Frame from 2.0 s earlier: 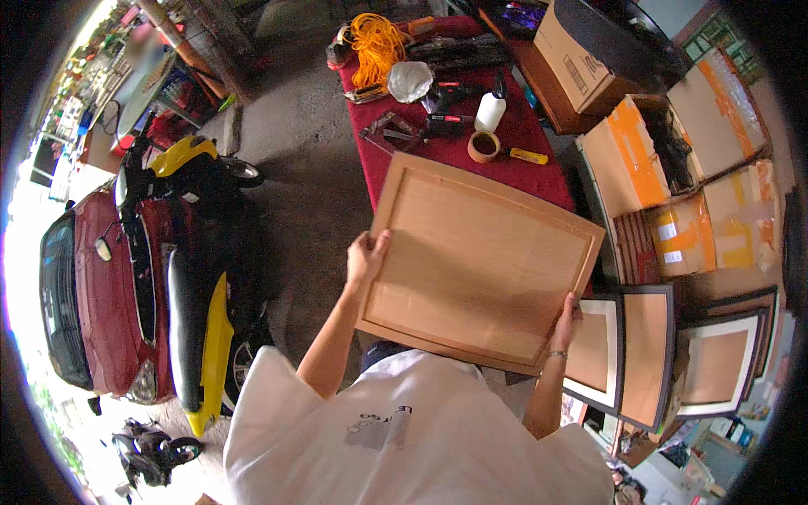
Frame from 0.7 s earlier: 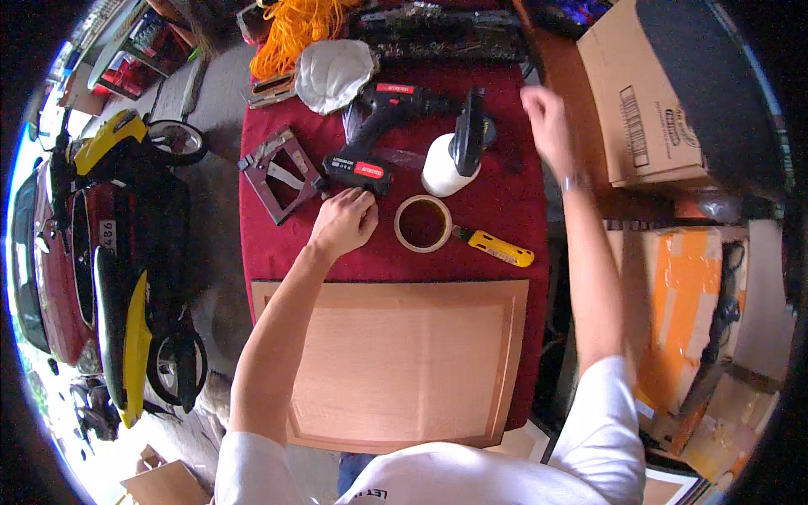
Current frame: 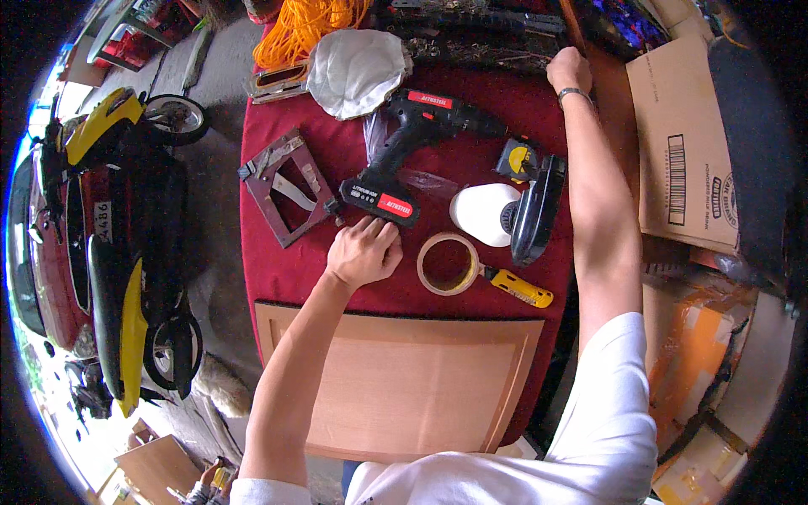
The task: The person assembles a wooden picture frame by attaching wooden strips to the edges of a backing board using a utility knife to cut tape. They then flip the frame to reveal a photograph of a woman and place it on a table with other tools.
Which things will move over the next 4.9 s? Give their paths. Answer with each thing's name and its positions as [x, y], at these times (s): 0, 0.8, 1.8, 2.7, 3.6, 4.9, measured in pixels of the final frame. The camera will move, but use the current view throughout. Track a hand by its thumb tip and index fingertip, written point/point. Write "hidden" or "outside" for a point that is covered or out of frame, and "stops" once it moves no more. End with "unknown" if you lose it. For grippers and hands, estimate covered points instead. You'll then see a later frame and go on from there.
round white cloth pad: [357, 72] [357, 72] [357, 72] [357, 72] [357, 72] outside
left hand: [393, 241]/[387, 239] [394, 239]/[387, 235] [398, 241]/[392, 234] [391, 231]/[385, 229] [397, 236]/[391, 230] [407, 234]/[399, 225]
right hand: [557, 63]/[558, 60] [535, 198]/[534, 186] [495, 33]/[491, 31] [523, 254]/[529, 249] [565, 94]/[560, 92] outside

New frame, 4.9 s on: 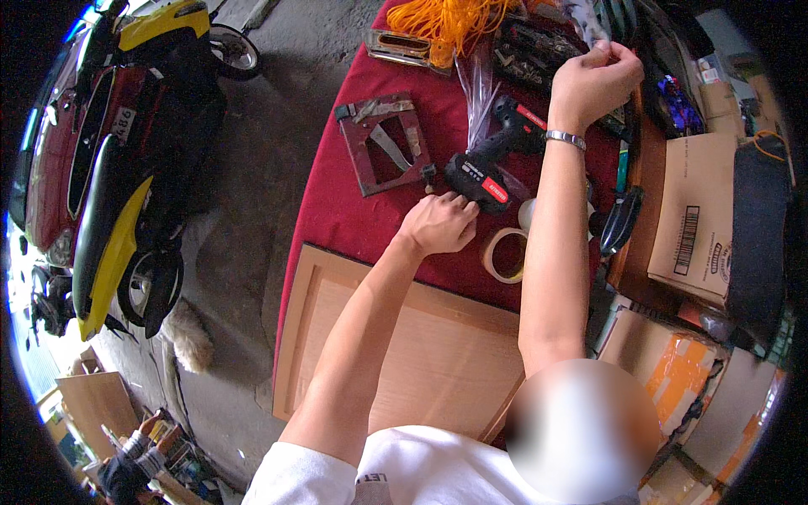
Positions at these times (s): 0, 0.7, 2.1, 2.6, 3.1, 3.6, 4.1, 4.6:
round white cloth pad: [585, 21] [543, 57] stops
left hand: [470, 222]/[464, 213] [472, 221]/[466, 203] [455, 206]/[467, 179] [470, 229]/[468, 208] [227, 362]/[231, 363] [168, 344]/[171, 348] [191, 279]/[193, 280] [382, 14]/[368, 16]
right hand: [593, 43]/[603, 46] [458, 92]/[480, 85] [523, 334]/[526, 327] [472, 418]/[474, 414] [356, 434]/[366, 429] [337, 376]/[352, 377] [373, 356]/[385, 364] [413, 253]/[424, 260]

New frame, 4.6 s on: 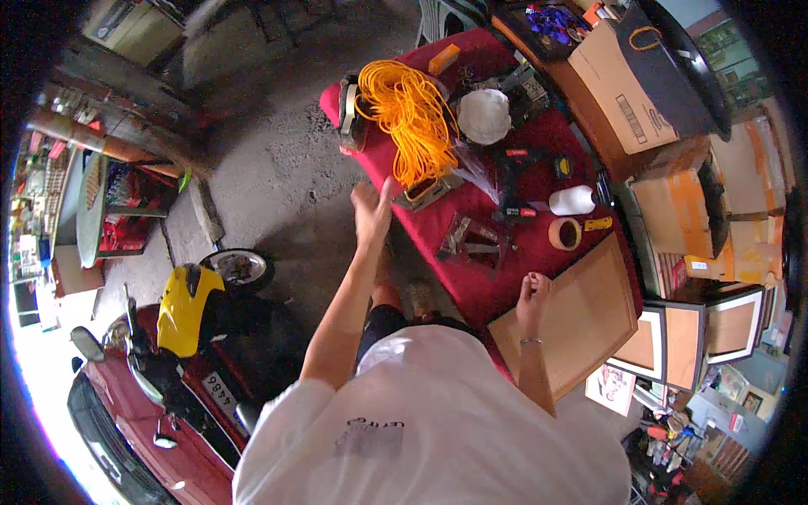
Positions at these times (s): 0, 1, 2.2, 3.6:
bundle of orange rope: [408, 120] [528, 103] [396, 118] [371, 130]
round white cloth pad: [484, 116] [484, 116] [484, 116] [432, 114]
left hand: [389, 185]/[363, 185] [526, 163]/[520, 141] [383, 125]/[366, 100] [423, 99]/[428, 86]
right hand: [526, 278]/[532, 275] [490, 255]/[496, 249] [448, 264]/[468, 262] [427, 209]/[424, 210]

